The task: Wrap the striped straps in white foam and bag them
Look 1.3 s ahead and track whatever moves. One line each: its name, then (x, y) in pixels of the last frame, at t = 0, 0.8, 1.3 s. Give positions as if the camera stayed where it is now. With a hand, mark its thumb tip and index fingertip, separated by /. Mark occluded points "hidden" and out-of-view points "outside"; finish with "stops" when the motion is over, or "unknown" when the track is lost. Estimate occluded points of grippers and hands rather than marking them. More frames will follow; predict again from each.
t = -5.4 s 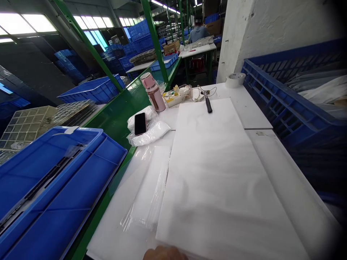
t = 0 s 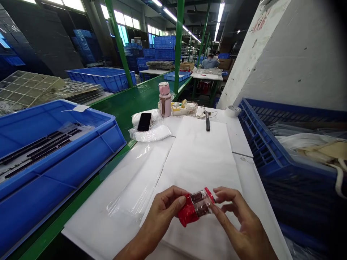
left hand: (187, 196)/(191, 199) (200, 217)/(195, 198) (202, 217)/(198, 198)
right hand: (215, 205)/(217, 197) (216, 200)/(214, 193) (211, 204)/(206, 202)

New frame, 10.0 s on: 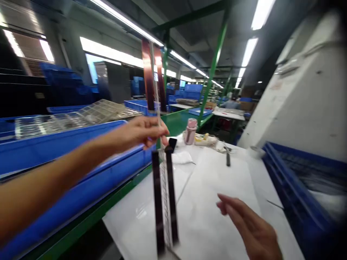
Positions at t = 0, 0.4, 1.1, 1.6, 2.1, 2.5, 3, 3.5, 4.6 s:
dark red striped strap with metal spine: (160, 137) (270, 206) (258, 187) (257, 171) (265, 164) (262, 157) (261, 154) (258, 151) (264, 148)
left hand: (164, 130)/(166, 135) (283, 206)/(288, 211) (267, 168)/(268, 171) (281, 158)/(276, 159) (287, 143)/(283, 147) (287, 136)/(282, 141) (286, 136)/(280, 140) (284, 132)/(280, 137) (282, 126)/(288, 129)
right hand: (231, 210)/(222, 199) (280, 218)/(263, 218) (260, 196)/(252, 204) (257, 181)/(253, 190) (259, 172)/(256, 182) (257, 167)/(252, 176) (255, 161)/(256, 174) (252, 159)/(254, 169) (259, 158)/(246, 162)

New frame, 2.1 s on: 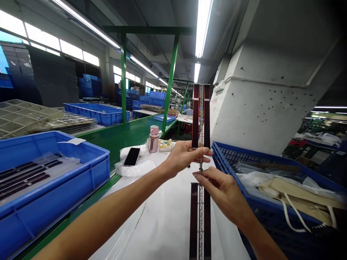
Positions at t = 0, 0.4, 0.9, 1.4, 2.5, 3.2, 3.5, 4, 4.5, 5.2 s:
dark red striped strap with metal spine: (201, 168) (199, 162) (199, 159) (197, 157) (199, 155) (196, 155) (198, 156) stops
left hand: (211, 148)/(211, 151) (211, 143)/(210, 146) (211, 143)/(210, 145) (209, 140)/(209, 143) (206, 136)/(212, 138) (209, 138)/(210, 140) (210, 138)/(211, 140) (210, 141)/(210, 143) stops
right hand: (198, 175)/(198, 184) (196, 172)/(194, 180) (195, 165)/(198, 177) (193, 164)/(196, 172) (196, 164)/(189, 169) (192, 163)/(197, 170) (191, 165)/(200, 174) (190, 164)/(196, 173) (189, 163)/(202, 172) (192, 164)/(197, 170)

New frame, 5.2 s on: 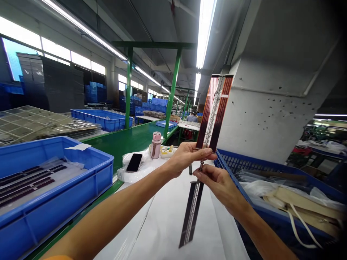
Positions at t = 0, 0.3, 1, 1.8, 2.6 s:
right hand: (197, 171)/(201, 178) (194, 171)/(206, 180) (194, 173)/(209, 182) (195, 175)/(208, 184) (194, 177)/(209, 188)

